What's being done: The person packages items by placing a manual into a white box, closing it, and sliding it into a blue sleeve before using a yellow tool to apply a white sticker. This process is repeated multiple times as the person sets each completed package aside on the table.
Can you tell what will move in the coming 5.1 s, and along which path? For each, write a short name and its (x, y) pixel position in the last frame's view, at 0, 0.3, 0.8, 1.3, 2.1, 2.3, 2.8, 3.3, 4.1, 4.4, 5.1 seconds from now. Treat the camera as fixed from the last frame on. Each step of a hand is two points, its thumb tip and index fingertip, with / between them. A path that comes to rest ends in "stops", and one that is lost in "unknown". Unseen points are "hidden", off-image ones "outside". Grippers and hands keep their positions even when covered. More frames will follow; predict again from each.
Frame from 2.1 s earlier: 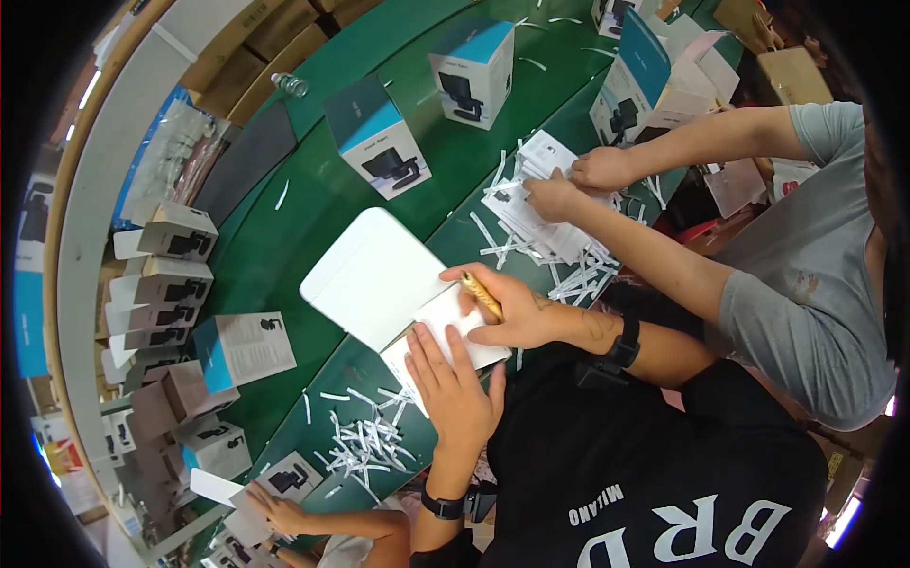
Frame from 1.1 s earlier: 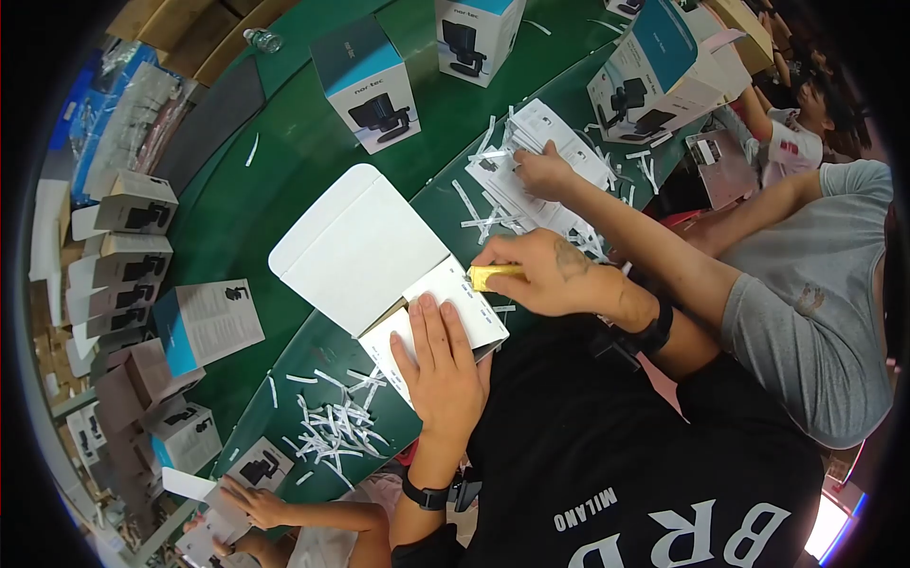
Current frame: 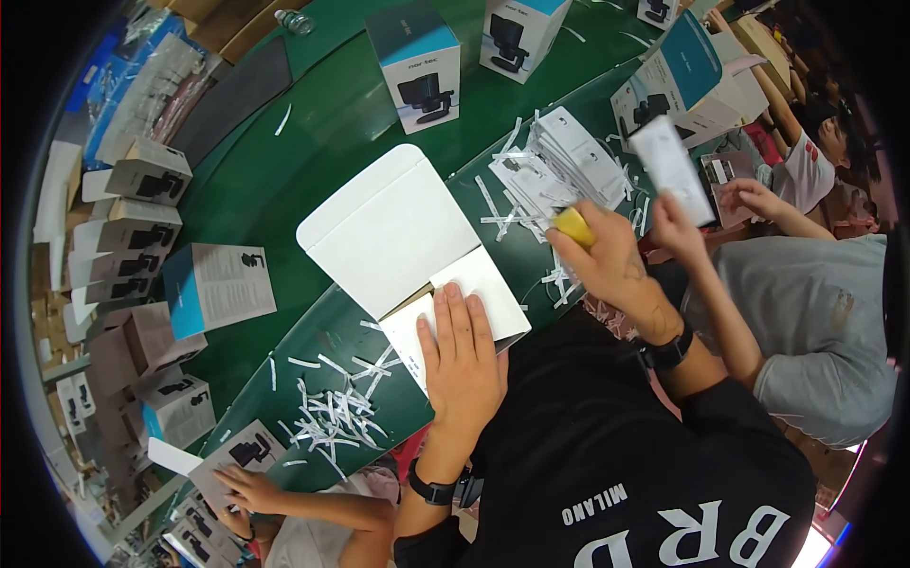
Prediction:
white and blue product box: (448, 305) (441, 307) (443, 312) (459, 291) (463, 317) (478, 301) (474, 303) (466, 301) (459, 315) (454, 326) (441, 351)
yellow utility knife: (573, 227) (480, 309) (422, 337) (405, 363) (543, 297) (573, 266) (565, 306) (526, 292) (573, 239) (430, 213) (476, 250)
white tape backing strip: hidden hidden hidden hidden (483, 350) (499, 329) (497, 320) (503, 315) (540, 131) hidden hidden
left hand: (502, 350)/(472, 297) (490, 362)/(483, 332) (497, 363)/(498, 353) (500, 361)/(502, 354) (447, 373)/(434, 331) (474, 359)/(450, 321) (484, 351)/(468, 319) (487, 339)/(481, 316) (478, 377)/(434, 317) (449, 381)/(386, 350) (502, 370)/(468, 347)
right hand: (547, 244)/(555, 237) (493, 308)/(499, 292) (425, 339)/(427, 326) (422, 364)/(414, 346) (529, 308)/(511, 284) (566, 282)/(564, 239) (563, 322)/(559, 294) (534, 304)/(539, 279) (542, 279)/(541, 173) (404, 270)/(416, 229) (461, 302)/(429, 242)

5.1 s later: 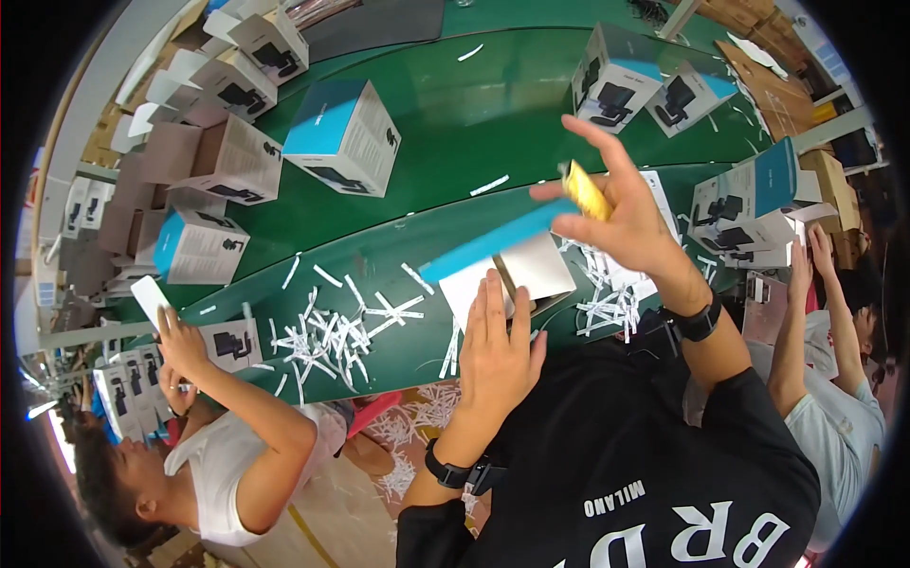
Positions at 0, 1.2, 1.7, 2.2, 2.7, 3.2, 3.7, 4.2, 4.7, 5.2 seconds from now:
white and blue product box: (505, 273) (503, 278) (502, 278) (520, 255) (501, 273) (519, 256) (508, 263) (515, 54) (536, 77) (536, 77)
white and blue product box: (227, 159) (227, 159) (227, 159) (227, 159) (227, 159) (227, 159) (227, 159) (227, 159) (289, 106) (320, 183)
yellow utility knife: (584, 192) (590, 305) (575, 317) (608, 254) (563, 211) (566, 220) (567, 247) (653, 190) (660, 232) (614, 239)
white folded manual: hidden hidden hidden hidden hidden hidden hidden (642, 169) (660, 197) (534, 199)
left hand: (534, 329)/(522, 287) (496, 334)/(491, 287) (515, 339)/(500, 273) (527, 279)/(498, 206) (449, 254)/(439, 243) (532, 292)/(529, 222) (481, 308)/(511, 241) (529, 80)/(517, 36) (300, 68)/(285, 66) (337, 249)/(340, 236)
right hand: (556, 224)/(550, 172) (572, 307)/(573, 288) (563, 305)/(566, 287) (579, 260)/(579, 234) (543, 212)/(541, 209) (541, 243)/(539, 184) (560, 291)/(536, 213) (638, 197)/(664, 179) (654, 235)/(665, 221) (592, 242)/(584, 191)

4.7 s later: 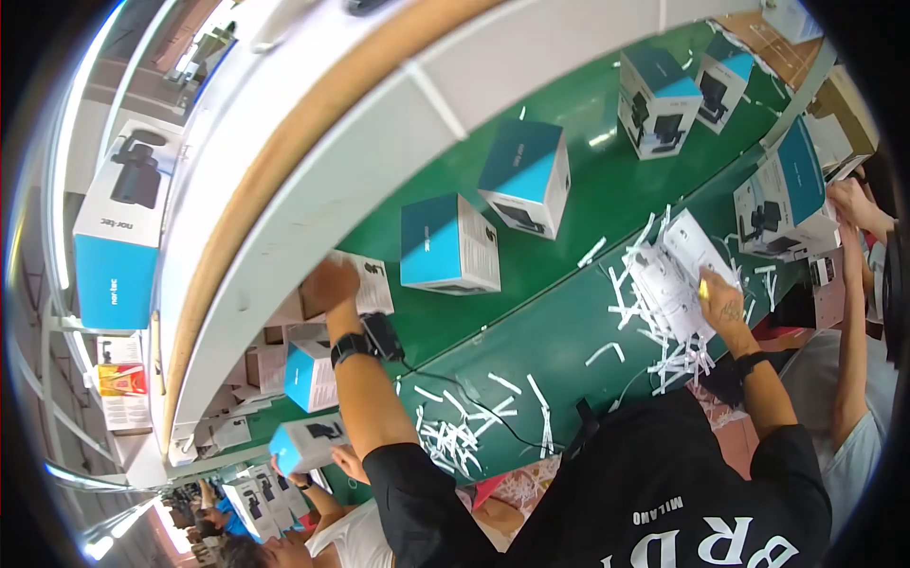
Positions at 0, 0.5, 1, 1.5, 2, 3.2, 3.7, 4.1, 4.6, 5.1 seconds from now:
white and blue product box: (348, 287) (407, 359) (515, 444) (521, 460) (528, 453) (546, 426) (538, 419) (537, 420) (536, 422) (533, 432)
yellow utility knife: (704, 288) (631, 385) (558, 468) (475, 450) (610, 425) (612, 382) (595, 406) (585, 404) (585, 417) (569, 431)
white folded manual: (697, 248) (566, 360) (547, 468) (523, 473) (506, 481) hidden hidden hidden hidden hidden
left hand: (342, 255)/(328, 253) (433, 413)/(432, 403) (541, 489)/(530, 486) (520, 497)/(473, 482) (516, 490)/(473, 472) (558, 471)/(516, 445) (580, 451)/(552, 419) unknown
right hand: (699, 293)/(706, 274) (615, 390)/(600, 353) (570, 468)/(532, 451) (483, 458)/(476, 450) (589, 425)/(586, 413) (587, 402)/(596, 368) (591, 411)/(596, 395) (581, 408)/(585, 397) (576, 432)/(582, 413) (573, 447)/(569, 429)

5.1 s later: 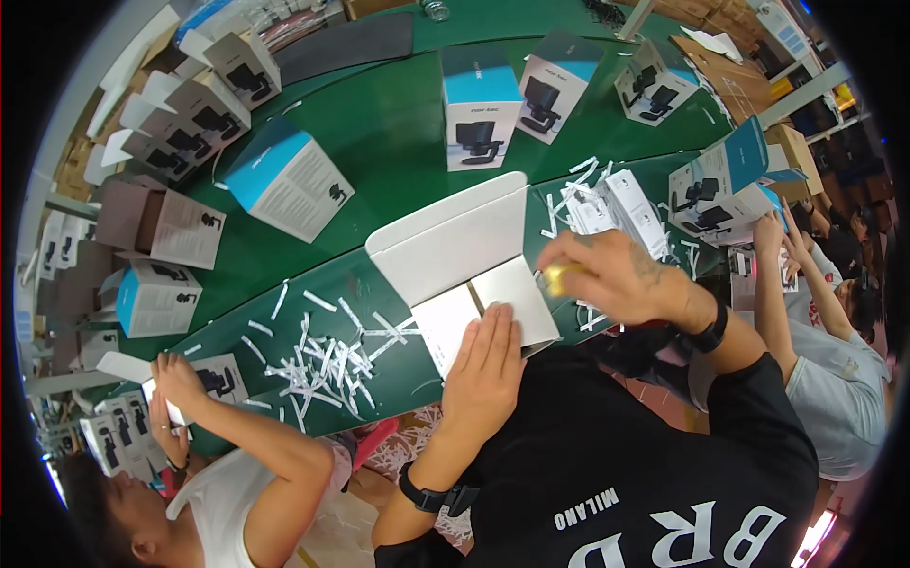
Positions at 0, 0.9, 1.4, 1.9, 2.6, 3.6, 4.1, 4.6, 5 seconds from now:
white and blue product box: (481, 305) (476, 297) (476, 296) (490, 301) (510, 299) (516, 298) (516, 300) (509, 290) (511, 291)
yellow utility knife: (556, 278) (437, 323) (433, 341) (576, 166) (610, 302) (596, 291) (597, 284) (612, 281) (599, 271)
white tape backing strip: hidden hidden hidden hidden (528, 320) (542, 318) (552, 325) hidden hidden
left hand: (521, 364)/(516, 326) (523, 367)/(523, 356) (519, 366)/(523, 358) (551, 361)/(545, 326) (535, 324)/(546, 293) (548, 315)/(548, 284) (555, 322)/(555, 291) (533, 321)/(536, 304) (551, 389)/(544, 358)
right hand: (561, 303)/(555, 276) (456, 333)/(453, 324) (442, 357)/(438, 335) (552, 174)/(554, 134) (610, 310)/(609, 291) (590, 300)/(598, 274) (589, 295)/(600, 274) (591, 296)/(596, 245) (571, 310)/(574, 263)

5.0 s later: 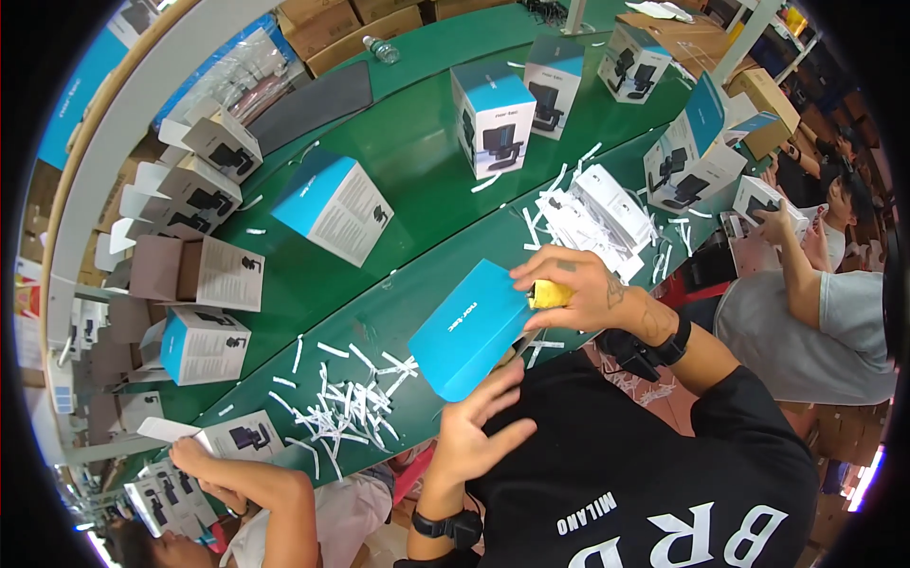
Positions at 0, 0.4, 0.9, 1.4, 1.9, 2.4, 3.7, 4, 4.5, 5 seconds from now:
white and blue product box: (473, 329) (478, 335) (481, 331) (480, 318) (478, 330) (485, 319) (480, 334) (326, 274) (307, 195) (334, 189)
white and blue product box: (209, 273) (209, 273) (209, 273) (209, 273) (209, 273) (209, 273) (209, 273) (209, 273) (209, 273) (225, 219)
yellow utility knife: (550, 294) (556, 344) (561, 357) (557, 357) (551, 380) (551, 366) (555, 333) (635, 247) (552, 238) (590, 237)
white folded manual: hidden hidden hidden hidden hidden hidden hidden hidden (558, 224) (576, 213)
left hand: (524, 410)/(514, 383) (491, 392)/(482, 355) (474, 392)/(491, 361) (507, 366)/(501, 311) (527, 365)/(510, 302) (496, 359)/(456, 292) (485, 394)/(466, 325) (348, 307)/(295, 277) (312, 203)/(279, 209) (231, 261)/(224, 257)
right hand: (532, 335)/(523, 293) (537, 357)/(534, 330) (549, 355)/(538, 338) (550, 343)/(536, 333) (551, 357)/(534, 356) (532, 349)/(540, 347) (545, 326)/(561, 319) (625, 254)/(630, 242) (551, 245)/(560, 231) (587, 242)/(590, 232)

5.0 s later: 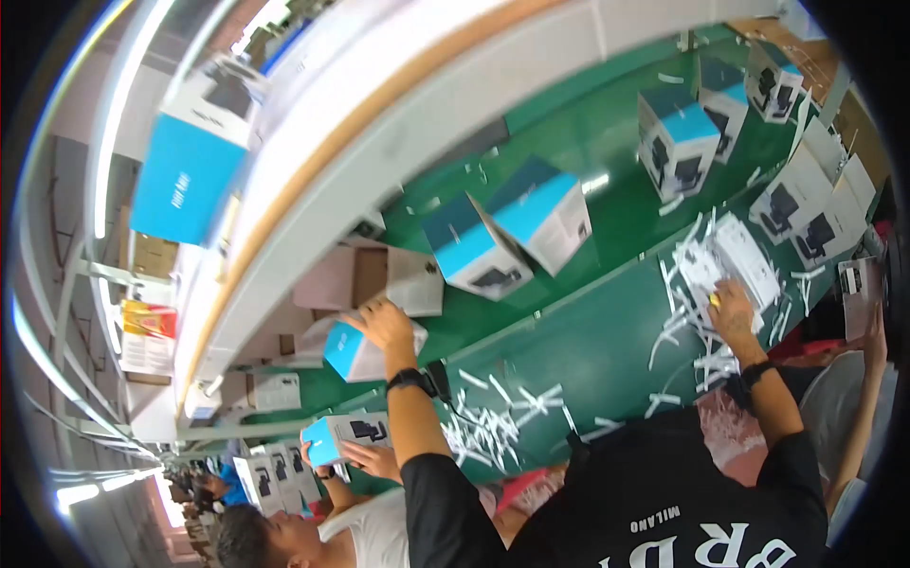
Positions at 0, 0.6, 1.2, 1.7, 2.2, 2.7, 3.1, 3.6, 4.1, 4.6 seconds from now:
white and blue product box: (387, 281) (500, 394) (529, 427) (530, 427) (534, 421) (540, 429) (548, 422) (546, 427) (551, 430) (543, 438)
yellow utility knife: (715, 301) (686, 357) (552, 444) (583, 440) (592, 389) (605, 400) (609, 399) (584, 397) (652, 317) (536, 448)
white folded manual: (704, 277) (620, 360) (517, 442) hidden hidden hidden hidden hidden hidden hidden
white tape backing strip: hidden hidden hidden hidden hidden (579, 433) (579, 433) (577, 431) (621, 362) hidden
left hand: (392, 314)/(385, 309) (536, 442)/(534, 431) (535, 473)/(506, 466) (527, 468)/(484, 456) (579, 424)/(536, 396) (599, 431)/(547, 409) (588, 453)/(566, 415) (594, 445)/(563, 413) (603, 441)/(569, 413) (601, 455)/(595, 444)
right hand: (713, 306)/(716, 296) (653, 354)/(661, 344) (540, 436)/(543, 432) (565, 448)/(562, 433) (578, 411)/(582, 382) (601, 408)/(596, 395) (603, 406)/(602, 396) (583, 405)/(585, 388) (646, 332)/(657, 311) (537, 455)/(537, 443)

